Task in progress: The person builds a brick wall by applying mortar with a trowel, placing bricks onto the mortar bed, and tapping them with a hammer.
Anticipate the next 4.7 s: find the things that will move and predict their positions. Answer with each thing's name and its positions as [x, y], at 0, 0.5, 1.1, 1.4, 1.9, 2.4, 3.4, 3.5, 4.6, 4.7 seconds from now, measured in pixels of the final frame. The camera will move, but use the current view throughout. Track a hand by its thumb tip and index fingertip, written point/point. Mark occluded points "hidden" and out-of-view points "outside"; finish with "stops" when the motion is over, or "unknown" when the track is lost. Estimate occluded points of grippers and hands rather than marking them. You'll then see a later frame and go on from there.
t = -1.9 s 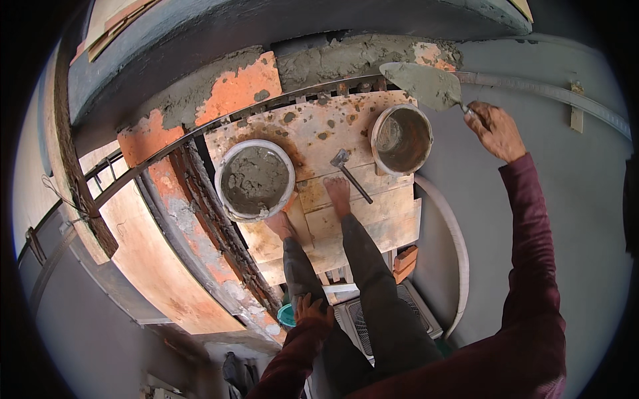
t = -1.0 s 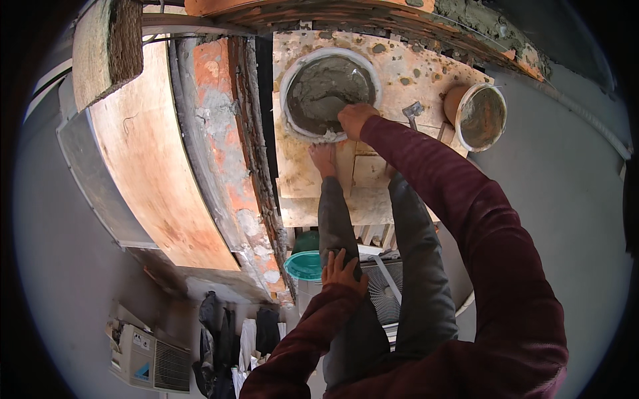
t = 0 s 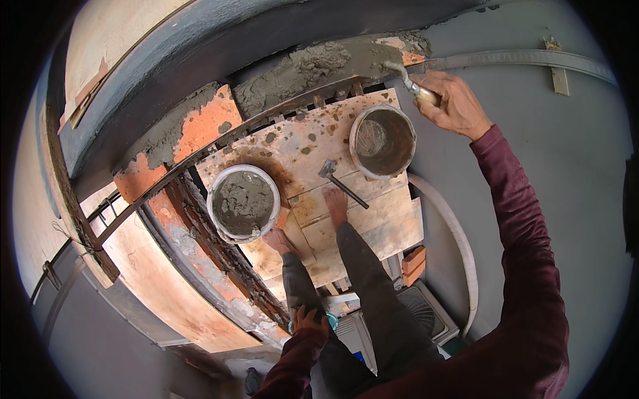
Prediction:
steel trowel with wooden handle: [381, 64] [397, 118] [361, 109] [411, 119] [320, 61] [287, 75] [273, 227] stops
left hand: [326, 320]/[315, 310] [328, 320]/[317, 312] [318, 321]/[308, 310] [323, 316]/[313, 306] [327, 315]/[318, 307] [321, 318]/[313, 309] [278, 313]/[273, 310] [281, 300]/[276, 298] [349, 232]/[340, 223] [346, 229]/[336, 221]
right hand: [422, 104]/[412, 83] [415, 149]/[417, 139] [378, 138]/[380, 128] [434, 161]/[430, 135] [336, 76]/[341, 70] [310, 92]/[301, 72] [348, 236]/[349, 226] [367, 236]/[370, 225] [407, 264]/[413, 269] [407, 264]/[412, 270]

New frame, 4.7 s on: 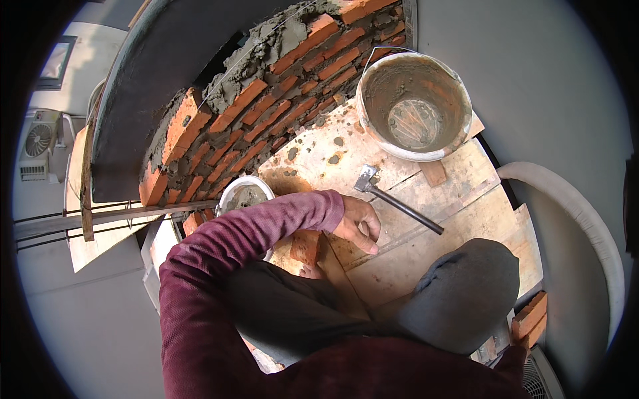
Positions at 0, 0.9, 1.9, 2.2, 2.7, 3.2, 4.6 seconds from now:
orange clay brick: [528, 314] [533, 311] [235, 12] [235, 35] [242, 58] [242, 61] [245, 57]
left hand: [376, 256]/[368, 247] [388, 225]/[384, 216] [176, 58]/[177, 35] [207, 57]/[207, 44] [209, 73]/[209, 66] [211, 76]/[210, 64] [227, 96]/[220, 54]
right hand: [521, 323]/[528, 332] [528, 304]/[540, 315] [229, 13]/outside [235, 36]/[199, 20] [263, 45]/[224, 47] [260, 54]/[224, 51] [265, 38]/[248, 29]

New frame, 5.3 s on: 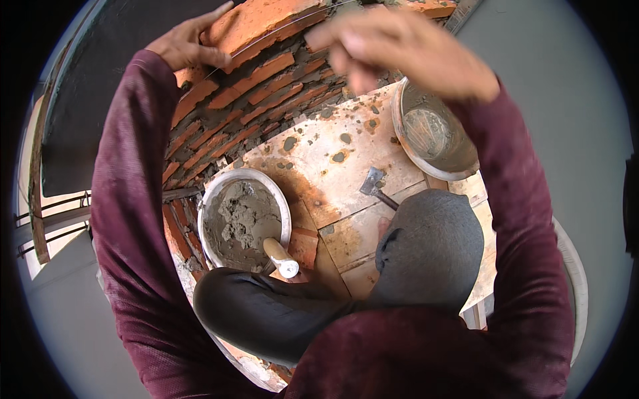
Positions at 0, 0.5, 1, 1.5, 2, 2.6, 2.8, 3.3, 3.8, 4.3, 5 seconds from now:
orange clay brick: [268, 22] [274, 23] [287, 19] [287, 11] [287, 11] [269, 19] stops
small hammer with dark handle: [383, 197] [383, 197] [380, 193] outside outside outside outside outside outside outside outside
left hand: [223, 66]/[238, 4] [238, 60]/[263, 8] [247, 56]/[270, 9] [252, 55]/[282, 2] [251, 50]/[280, 1] [226, 84]/[231, 26] [230, 82]/[233, 27] [237, 61]/[231, 27] [240, 58]/[236, 25] [241, 57]/[237, 25] [245, 61]/[236, 26]
right hand: [345, 42]/[318, 51] [393, 227]/[390, 217] [396, 227]/[395, 218] [399, 8]/outside [372, 4]/outside [364, 3]/outside [360, 5]/outside [342, 6]/outside outside [364, 1]/outside [380, 6]/outside

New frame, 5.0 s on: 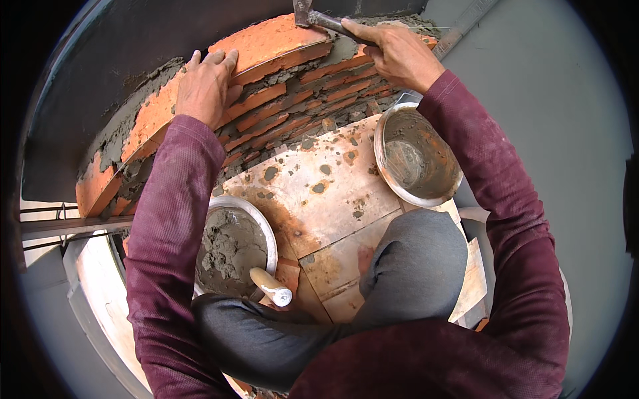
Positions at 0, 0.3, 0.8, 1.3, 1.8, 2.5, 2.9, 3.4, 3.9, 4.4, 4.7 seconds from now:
steel trowel with wooden handle: [261, 278] [261, 278] [261, 278] [261, 278] [261, 278] [261, 278] [261, 278] [261, 278] [257, 262] [323, 105] [321, 77]
small hammer with dark handle: [332, 24] [334, 23] [334, 26] [329, 22] [326, 22] [310, 32] [346, 169] [347, 234] stops
left hand: [239, 87]/[235, 49] [288, 64]/[276, 41] [286, 61]/[278, 40] [290, 59]/[284, 38] [238, 92]/[227, 43] [235, 83]/[231, 50] [151, 71]/[141, 36] [168, 278]/[158, 259] [179, 264]/[179, 258] [206, 160]/[192, 119] [241, 84]/[248, 53]
right hand: [373, 44]/[348, 21] [376, 49]/[352, 24] [376, 51]/[350, 25] [375, 49]/[351, 24] [367, 49]/[349, 21] [359, 52]/[331, 27] [368, 192]/[365, 183] [332, 210]/[344, 216] [282, 273]/[258, 257] [370, 125]/[370, 111] [353, 100]/[360, 88]

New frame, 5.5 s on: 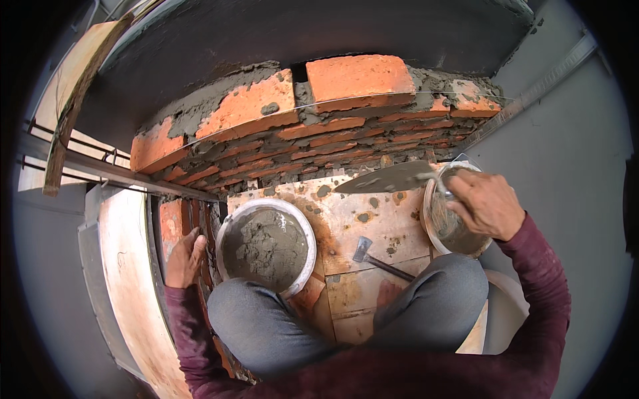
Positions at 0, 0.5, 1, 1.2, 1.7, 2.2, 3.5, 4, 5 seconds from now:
steel trowel with wooden handle: [411, 177] [293, 211] [329, 241] [331, 251] [339, 225] [351, 48] [325, 99] [309, 108] [370, 106]
white bucket of mortar: [266, 249] [278, 242] [284, 250] [288, 244] [269, 242] stops
left hand: [202, 236]/[197, 229] [236, 236]/[239, 233] [254, 233]/[250, 217] [257, 227]/[256, 214] [225, 238]/[227, 228] [192, 225]/[193, 207] [268, 352]/[289, 298] [264, 344]/[284, 292] [263, 340]/[280, 291]
right hand: [451, 203]/[460, 189] [321, 212]/[328, 202] [363, 245]/[354, 233] [358, 252]/[356, 239] [370, 222]/[372, 224] [396, 77]/[386, 51] [348, 110]/[378, 108] [345, 102]/[353, 128] [396, 105]/[398, 130]

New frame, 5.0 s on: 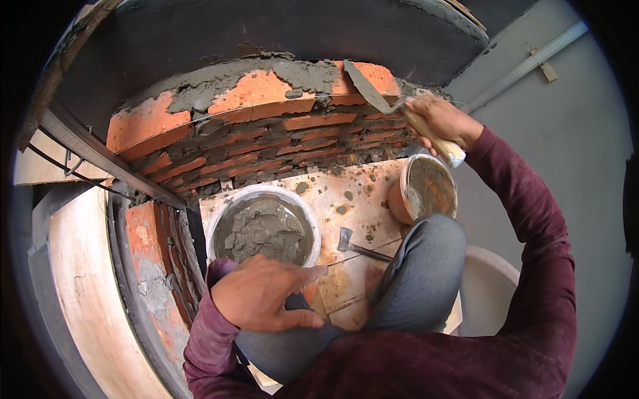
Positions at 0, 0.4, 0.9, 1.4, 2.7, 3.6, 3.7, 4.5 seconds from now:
steel trowel with wooden handle: [382, 101] [359, 105] [369, 107] [334, 81] [366, 118] [357, 171] [328, 199] [319, 242]
white bucket of mortar: [264, 233] [264, 233] [264, 233] [264, 233] [264, 233] [258, 239] [263, 235] [301, 237]
left hand: [322, 323]/[318, 269] [324, 319]/[320, 266] [325, 305]/[319, 257] [337, 291]/[324, 259] [322, 308]/[318, 261] [210, 243]/[203, 236] [217, 238]/[208, 231] [264, 238]/[257, 222]
right hand: [402, 101]/[400, 121] [388, 109]/[394, 115] [397, 130]/[401, 123] [383, 101]/[390, 96] [409, 136]/[414, 126] [391, 185]/[391, 173] [369, 192]/[366, 182] [360, 233]/[342, 227]

